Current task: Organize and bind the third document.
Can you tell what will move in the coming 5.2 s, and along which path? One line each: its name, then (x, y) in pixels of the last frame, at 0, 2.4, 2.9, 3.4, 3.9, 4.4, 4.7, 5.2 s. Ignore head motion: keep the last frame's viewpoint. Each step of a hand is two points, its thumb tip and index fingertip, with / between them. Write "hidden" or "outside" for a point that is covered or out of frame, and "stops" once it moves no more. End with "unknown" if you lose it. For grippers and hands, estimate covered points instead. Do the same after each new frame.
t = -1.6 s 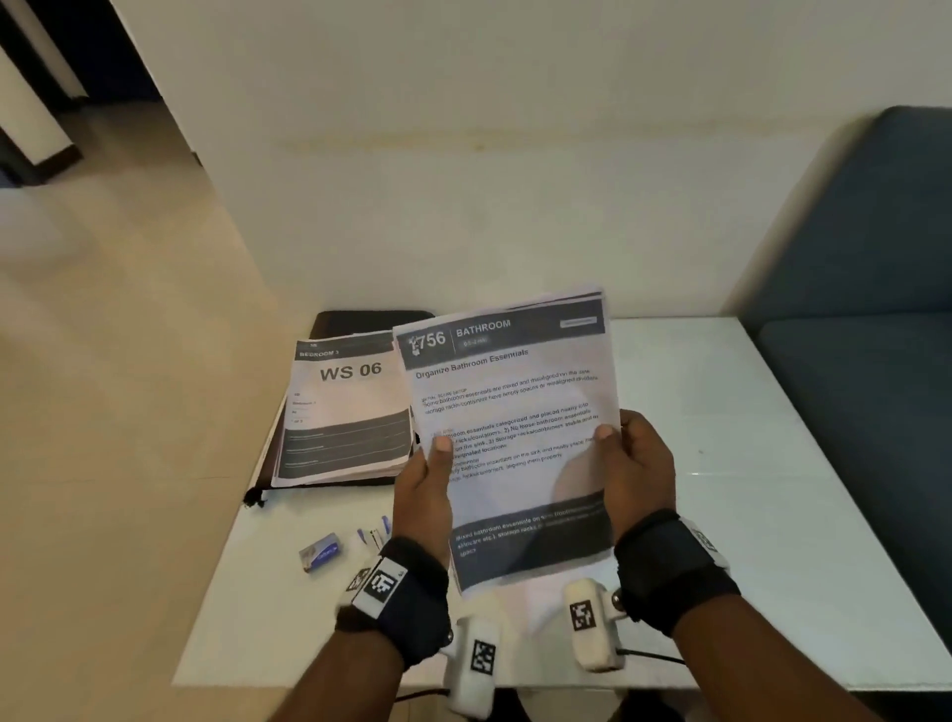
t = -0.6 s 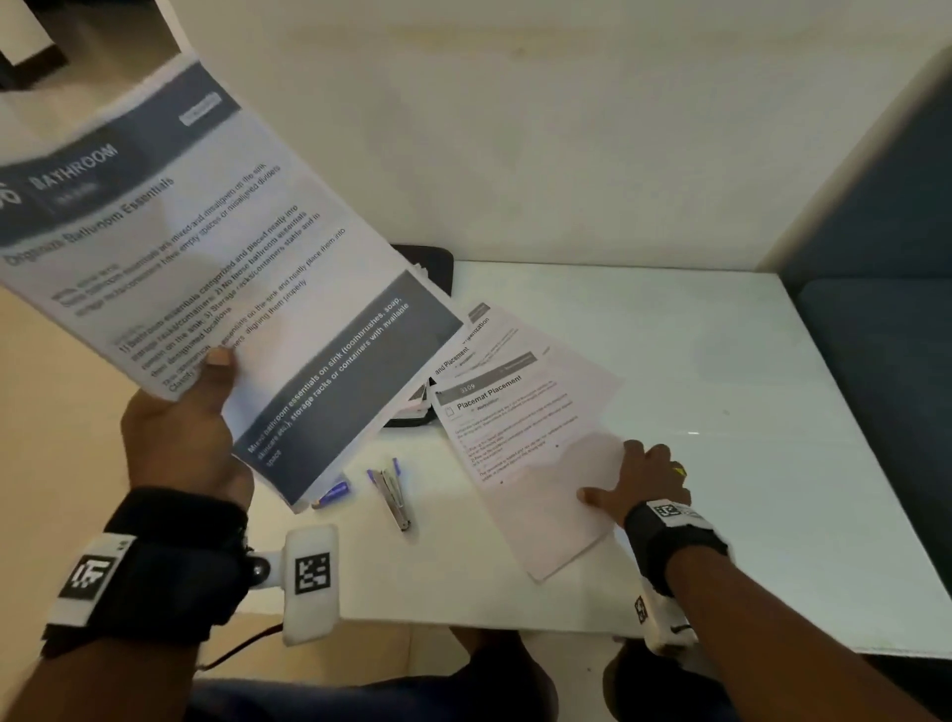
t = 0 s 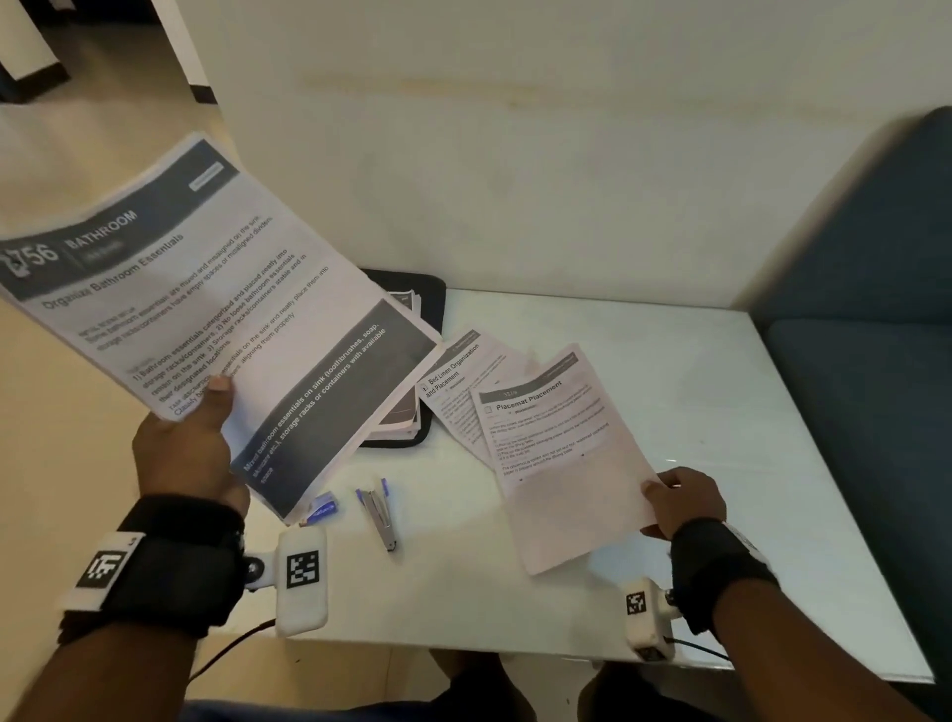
paper stack with BATHROOM cover: (231, 320) hidden (500, 500) (532, 485) (529, 493) (521, 435) (534, 423) (534, 441)
Bed Linen Organization sheet: (469, 387) (556, 477) (592, 446) (592, 446) (626, 429) (646, 364) hidden hidden
right hand: (648, 485)/(649, 491) (541, 565)/(550, 522) (603, 434)/(553, 450) (588, 478)/(597, 458) (584, 475)/(595, 469) (596, 420)/(595, 404) (611, 432)/(610, 402) (597, 430)/(603, 394)

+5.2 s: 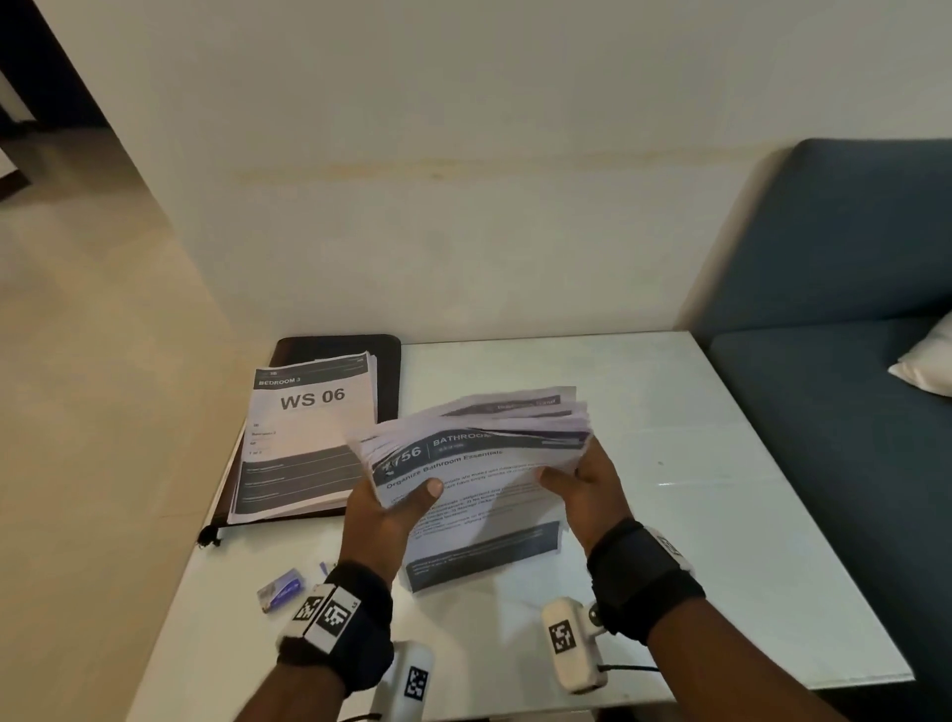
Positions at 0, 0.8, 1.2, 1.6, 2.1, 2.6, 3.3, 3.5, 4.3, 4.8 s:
paper stack with BATHROOM cover: (479, 488) (483, 480) (490, 484) (494, 468) (486, 480) (453, 462) (496, 479) (497, 455) (507, 467) (500, 534)
left hand: (438, 488)/(424, 461) (444, 490)/(429, 452) (453, 495)/(440, 467) (453, 491)/(436, 457) (439, 490)/(431, 467) (404, 480)/(401, 458) (409, 470)/(417, 460) (408, 467)/(415, 453) (423, 493)/(427, 486) (454, 482)/(457, 490)
right hand: (540, 469)/(540, 432) (552, 458)/(547, 434) (566, 452)/(551, 432) (567, 461)/(558, 437) (555, 468)/(542, 443) (552, 481)/(574, 469) (587, 472)/(581, 463) (589, 461)/(592, 450) (580, 479)/(589, 460) (511, 447)/(492, 441)

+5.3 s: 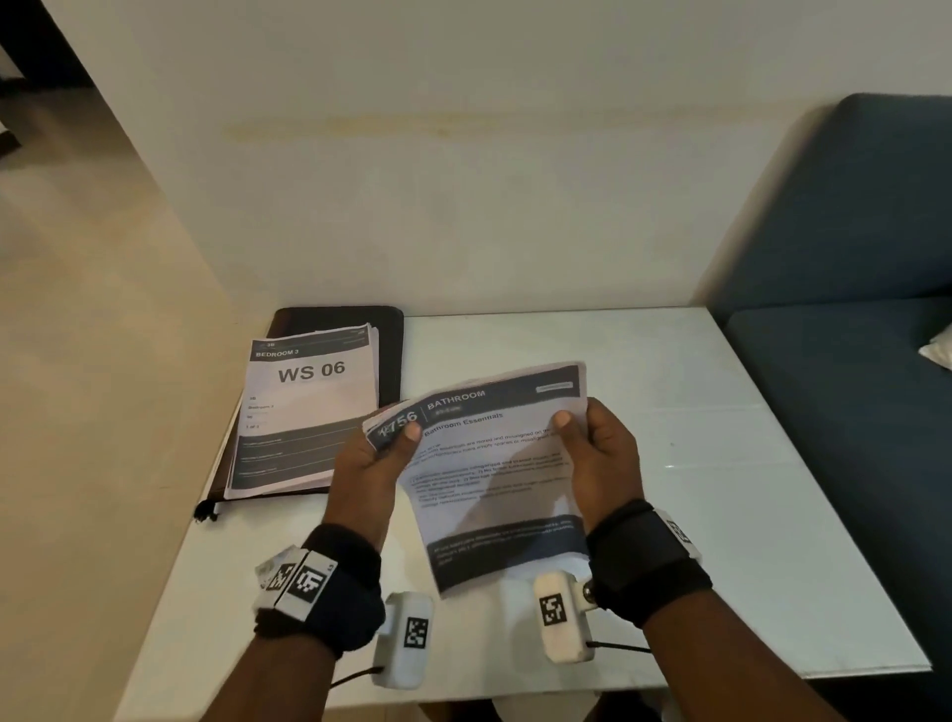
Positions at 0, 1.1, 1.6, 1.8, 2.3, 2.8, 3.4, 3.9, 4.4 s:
paper stack with BATHROOM cover: (488, 476) (497, 449) (442, 445) (382, 420) (219, 400) (318, 453) (485, 596) (498, 609) (494, 611)
small silver and blue stapler: (335, 544) (335, 544) (335, 544) (335, 544) (323, 553) (494, 474) (554, 459) (549, 465) (566, 463)
left hand: (415, 427)/(426, 421) (428, 456)/(440, 445) (392, 460)/(398, 443) (313, 430)/(318, 428) (140, 417)/(151, 418) (260, 442)/(270, 441) (459, 555)/(458, 558) (508, 484)/(507, 493) (503, 475)/(502, 487)
right hand: (562, 413)/(548, 415) (570, 435)/(560, 439) (527, 405)/(510, 419) (458, 399)/(443, 414) (311, 577)/(355, 535) (513, 489)/(518, 482) (532, 473)/(523, 447) (527, 478)/(550, 496) (551, 470)/(561, 477)

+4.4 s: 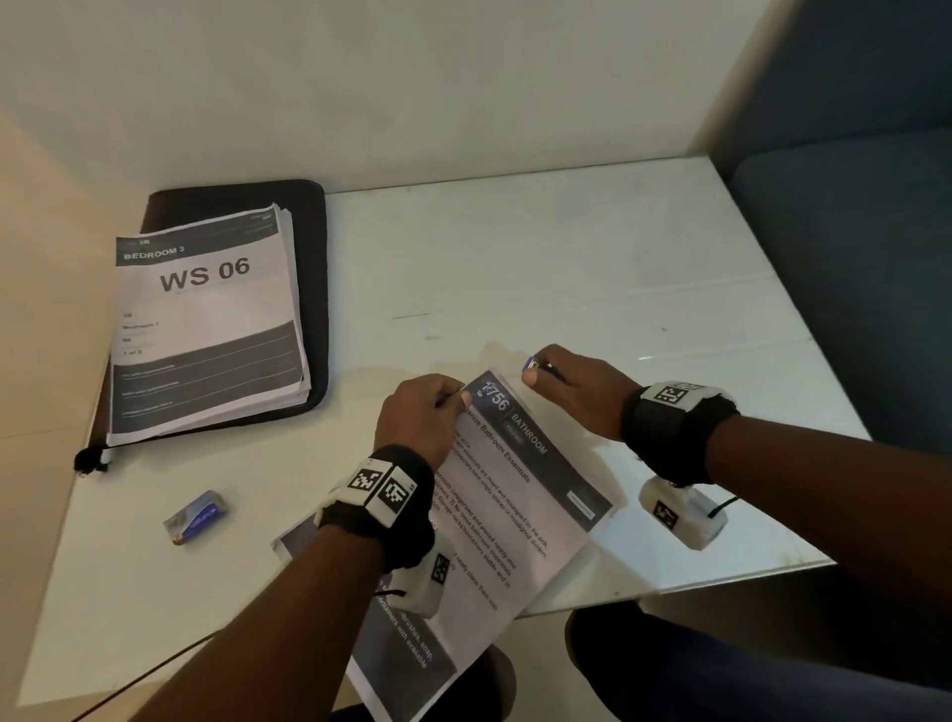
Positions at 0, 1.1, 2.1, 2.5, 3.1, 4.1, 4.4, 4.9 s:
paper stack with BATHROOM cover: (464, 539) (471, 540) (478, 542) (482, 544) (488, 545) (255, 353) (187, 337) (171, 318)
small silver and blue stapler: (541, 366) (509, 393) (520, 391) (516, 396) (576, 390) (567, 392) stops
left hand: (465, 384)/(465, 398) (474, 390)/(475, 402) (493, 395)/(491, 385) (528, 416)/(512, 387) (502, 390)/(496, 401) outside/(8, 256) outside (55, 362)/outside
right hand: (524, 374)/(537, 381) (495, 419)/(509, 403) (499, 412)/(499, 391) (503, 401)/(502, 394) (567, 416)/(560, 386) (389, 391)/(372, 383) (323, 370)/(308, 388) (334, 332)/(336, 318)

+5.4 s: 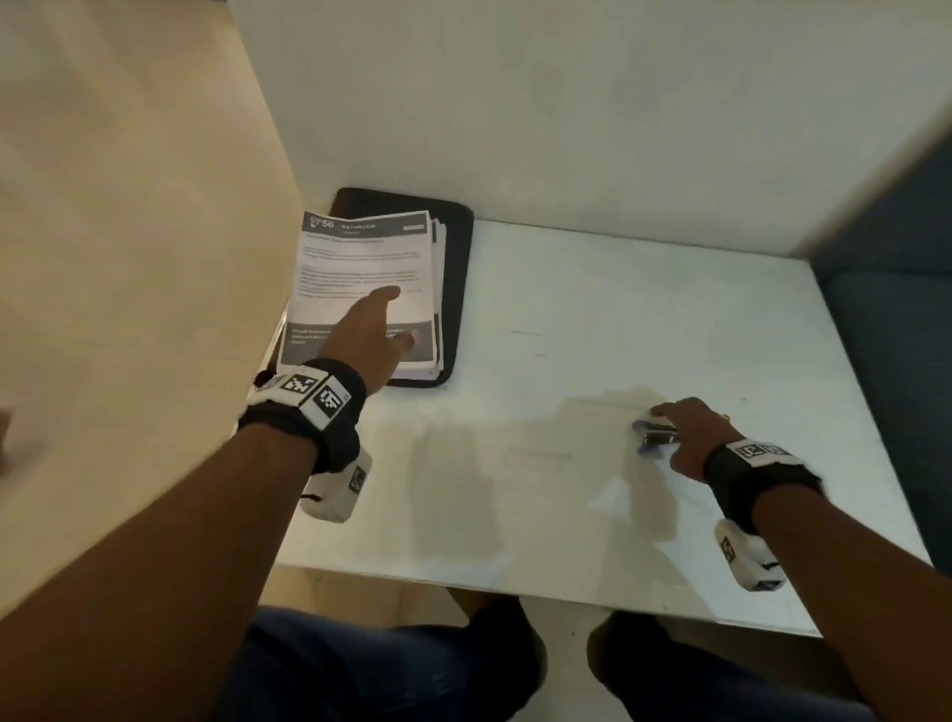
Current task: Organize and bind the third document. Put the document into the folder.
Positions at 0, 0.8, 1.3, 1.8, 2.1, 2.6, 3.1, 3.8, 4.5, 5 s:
paper stack with BATHROOM cover: (361, 290) (361, 290) (361, 290) (364, 290) (363, 292) (410, 304) (768, 440) (806, 452) stops
paper stack with WS 06 cover: (439, 305) (439, 305) (439, 305) (422, 261) (419, 255) (421, 365) (914, 410) hidden hidden hidden
small silver and blue stapler: (657, 432) (376, 467) stops
black zip folder with brown spine: (405, 205) (405, 205) (405, 205) (405, 205) (405, 205) (405, 205) (405, 205) (405, 205) (390, 298) (491, 301)
left hand: (409, 333)/(393, 288) (347, 430)/(328, 406) (307, 339)/(271, 331) (303, 336)/(290, 350) (312, 337)/(311, 339) (375, 350)/(385, 339) (751, 488)/(749, 482) (634, 412)/(629, 397) (325, 327)/(293, 335) (424, 328)/(402, 338)
right hand: (663, 453)/(656, 417) (385, 451)/(412, 429) (431, 348)/(444, 349) (423, 338)/(434, 346) (431, 338)/(431, 345) (478, 339)/(483, 336) (883, 512)/(889, 509) (808, 448)/(815, 448) (440, 344)/(459, 351) (568, 339)/(584, 355)

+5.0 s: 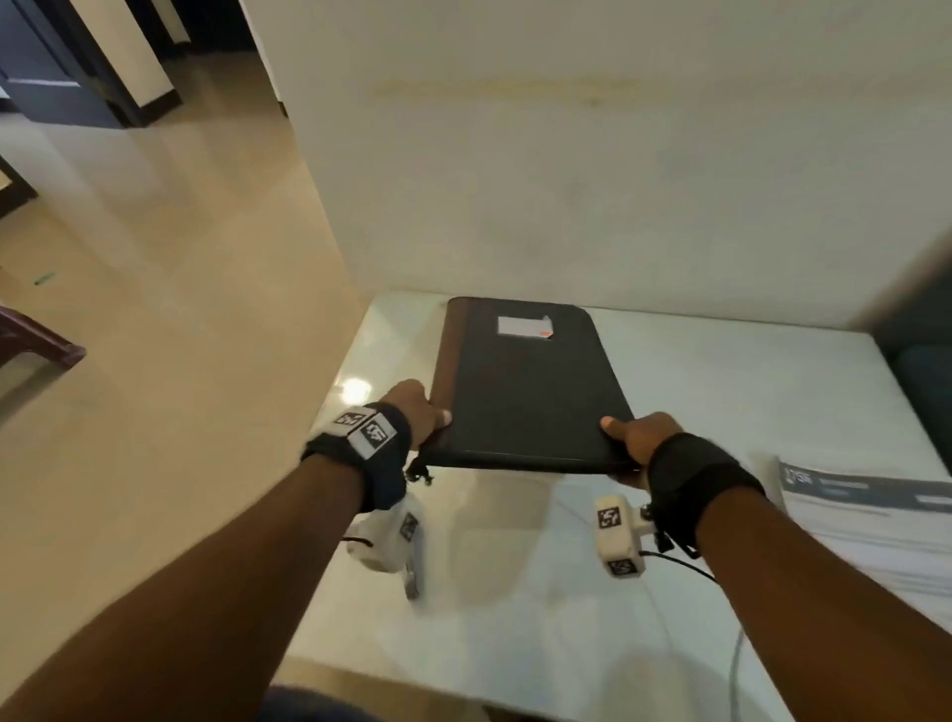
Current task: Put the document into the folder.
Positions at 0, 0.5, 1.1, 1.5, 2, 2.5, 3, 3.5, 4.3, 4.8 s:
black zip folder with brown spine: (524, 383) (633, 547) (636, 539) (636, 539) (639, 537) (637, 568) (624, 556) (617, 536) (626, 526) (635, 530)
left hand: (453, 419)/(431, 429) (565, 653)/(534, 611) (582, 588)/(561, 503) (580, 537)/(584, 469) (590, 547)/(584, 468) (587, 546)/(587, 472) (588, 566)/(584, 472) (584, 565)/(580, 470) (584, 560)/(580, 465) (583, 590)/(555, 491)
right hand: (599, 428)/(617, 444) (736, 651)/(768, 670) (653, 479)/(665, 486) (544, 379)/(564, 383) (578, 382)/(580, 383) (720, 428)/(727, 423) (737, 490)/(740, 495) (786, 678)/(796, 681) outside (620, 713)/outside

